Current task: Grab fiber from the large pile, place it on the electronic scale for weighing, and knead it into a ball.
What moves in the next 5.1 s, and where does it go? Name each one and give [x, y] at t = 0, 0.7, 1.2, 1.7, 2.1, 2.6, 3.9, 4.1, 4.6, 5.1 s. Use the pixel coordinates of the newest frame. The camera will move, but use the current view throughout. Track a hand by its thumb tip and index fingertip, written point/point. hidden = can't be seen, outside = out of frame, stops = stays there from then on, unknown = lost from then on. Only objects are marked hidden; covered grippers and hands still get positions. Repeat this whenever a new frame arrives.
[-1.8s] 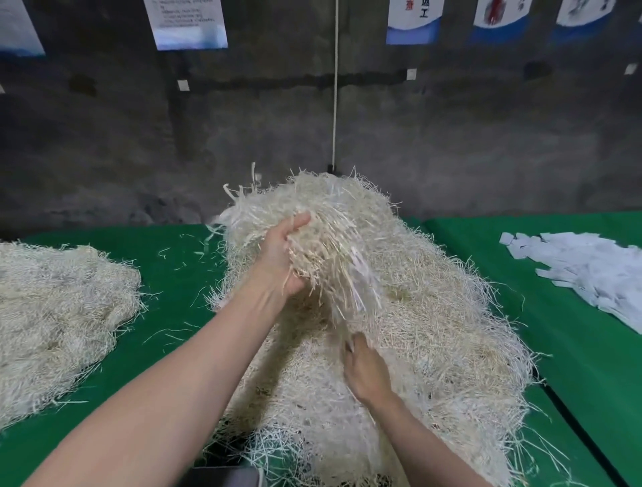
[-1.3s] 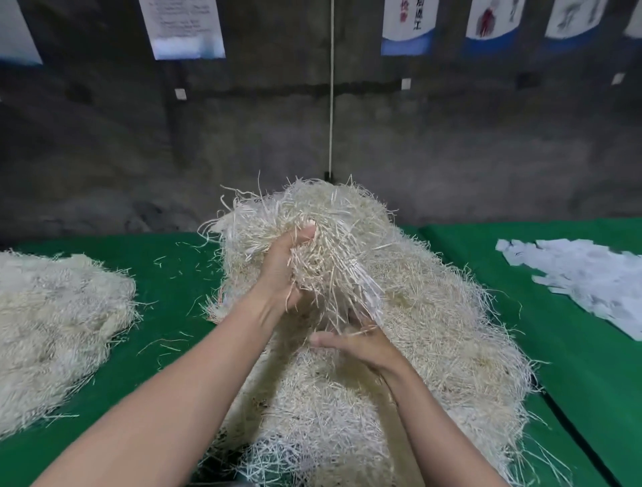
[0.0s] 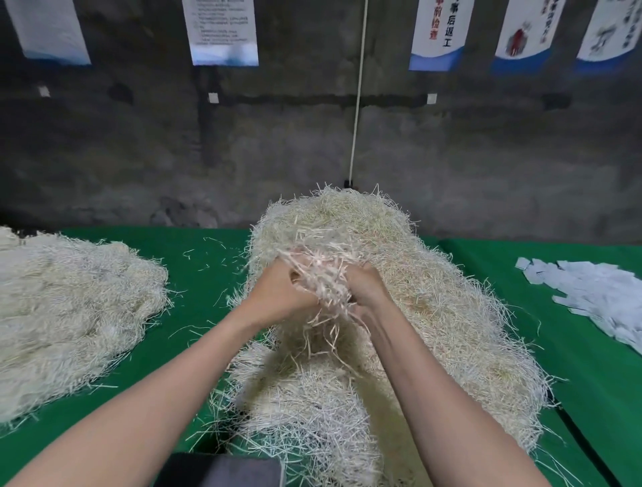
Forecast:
clump of pale straw-like fiber: [321, 276] [252, 278] [225, 237] [239, 294] [240, 283] [234, 263] [165, 442] [179, 468] outside outside
left hand: [321, 293]/[319, 279] [263, 245]/[251, 234] [221, 226]/[220, 213] [233, 281]/[238, 276] [244, 262]/[253, 267] [242, 255]/[251, 261] [159, 373]/[181, 400] [168, 377]/[203, 390] [164, 415]/[158, 415] [175, 477]/[167, 447]
right hand: [319, 268]/[350, 262] [247, 244]/[260, 241] [251, 339]/[241, 341] [279, 273]/[261, 268] [275, 279]/[266, 273] [226, 348]/[222, 355] [176, 421]/[231, 390] [174, 413]/[226, 376] [175, 459]/[209, 435] outside/[246, 456]

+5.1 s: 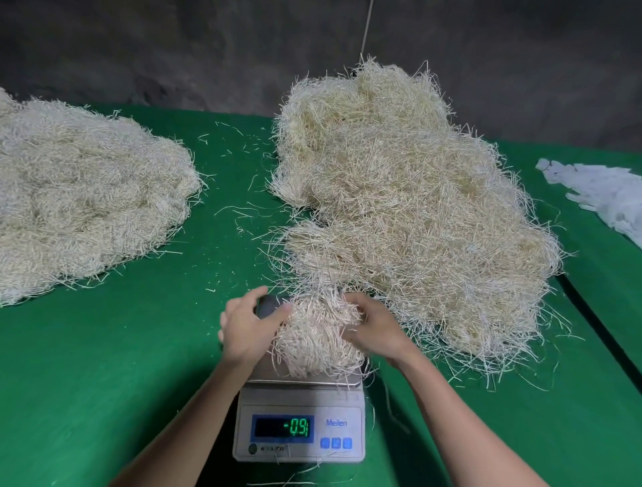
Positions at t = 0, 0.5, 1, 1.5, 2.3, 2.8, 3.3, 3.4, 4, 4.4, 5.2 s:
clump of pale straw-like fiber: [316, 333] [307, 330] [305, 332] [305, 332] [305, 332] [305, 332] [325, 293] [331, 273] [344, 227] [347, 238] [369, 228]
left hand: [289, 303]/[269, 286] [286, 311]/[289, 294] [280, 290]/[287, 282] [282, 279]/[290, 274] [278, 281]/[289, 277] [268, 308]/[257, 290] [307, 252]/[311, 250] [323, 223]/[301, 223] [322, 200]/[336, 208] [318, 169]/[346, 198] [346, 199]/[360, 221]
right hand: [341, 334]/[338, 293] [321, 330]/[330, 283] [356, 295]/[336, 279] [363, 288]/[339, 272] [358, 289]/[335, 275] [310, 295]/[332, 257] [314, 258]/[327, 247] [328, 230]/[345, 228] [329, 204]/[320, 185] [333, 188]/[321, 184] [370, 200]/[359, 205]

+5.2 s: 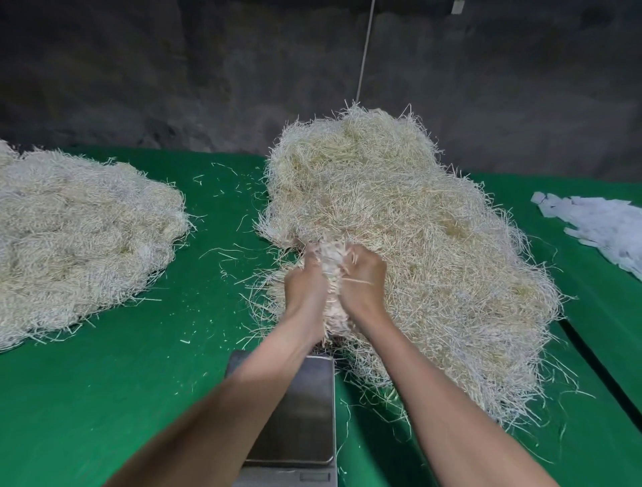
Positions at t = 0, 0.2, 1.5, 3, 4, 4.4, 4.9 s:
clump of pale straw-like fiber: [333, 286] [312, 275] [325, 301] [331, 304] [338, 294] [342, 297] [324, 290]
left hand: [315, 251]/[330, 273] [299, 242]/[314, 251] [314, 221]/[330, 237] [333, 245]/[317, 242] [325, 245]/[331, 264] [338, 241]/[317, 249] [304, 250]/[319, 276]
right hand: [340, 251]/[329, 256] [316, 270]/[308, 271] [320, 235]/[319, 231] [332, 229]/[347, 199] [351, 247]/[343, 278] [365, 240]/[373, 228] [328, 270]/[322, 273]

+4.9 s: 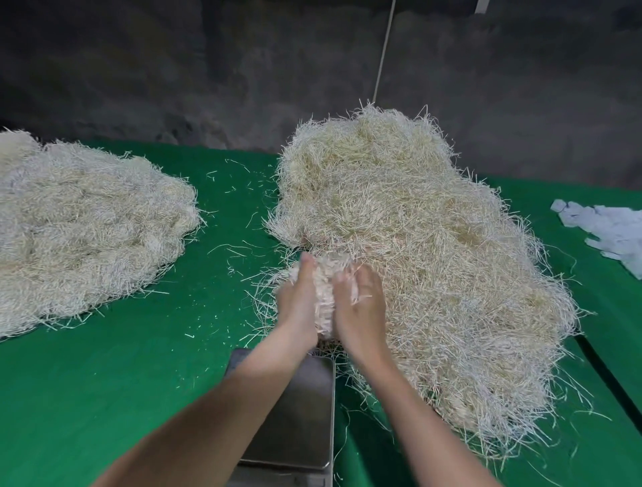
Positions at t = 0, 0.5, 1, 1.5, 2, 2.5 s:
clump of pale straw-like fiber: [325, 294] [338, 307] [331, 317] [323, 297] [332, 314] [327, 311]
left hand: [308, 252]/[323, 278] [327, 268]/[331, 289] [314, 243]/[318, 256] [306, 260]/[319, 282] [336, 245]/[320, 246] [320, 275]/[306, 278]
right hand: [331, 273]/[325, 276] [358, 258]/[349, 276] [340, 258]/[351, 256] [334, 274]/[326, 257] [337, 259]/[347, 244] [338, 281]/[348, 275]

